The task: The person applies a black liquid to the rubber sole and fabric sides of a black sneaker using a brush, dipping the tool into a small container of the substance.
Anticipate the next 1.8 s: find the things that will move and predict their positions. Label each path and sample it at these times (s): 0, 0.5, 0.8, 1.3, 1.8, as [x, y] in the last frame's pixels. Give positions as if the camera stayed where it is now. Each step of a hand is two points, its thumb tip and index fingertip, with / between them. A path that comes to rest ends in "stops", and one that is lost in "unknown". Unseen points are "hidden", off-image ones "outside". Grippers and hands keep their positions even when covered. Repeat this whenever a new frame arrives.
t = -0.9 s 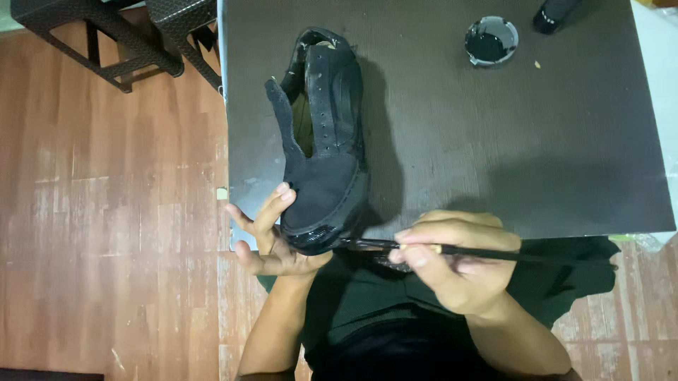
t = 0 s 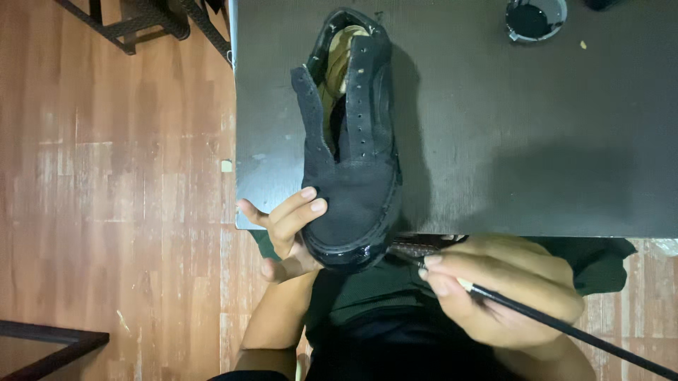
black sneaker: [351, 143] [350, 142] [348, 143] [345, 144] [337, 153]
black paintbrush: [524, 310] [503, 308] [515, 306] [498, 328] [633, 4]
left hand: [329, 220]/[269, 266] [334, 223]/[270, 268] [322, 236]/[266, 265] [308, 236]/[258, 261] [293, 227]/[245, 253]
right hand: [437, 268]/[439, 256] [440, 273]/[443, 271] [437, 259]/[437, 253] [429, 277]/[425, 271] [575, 14]/[563, 21]

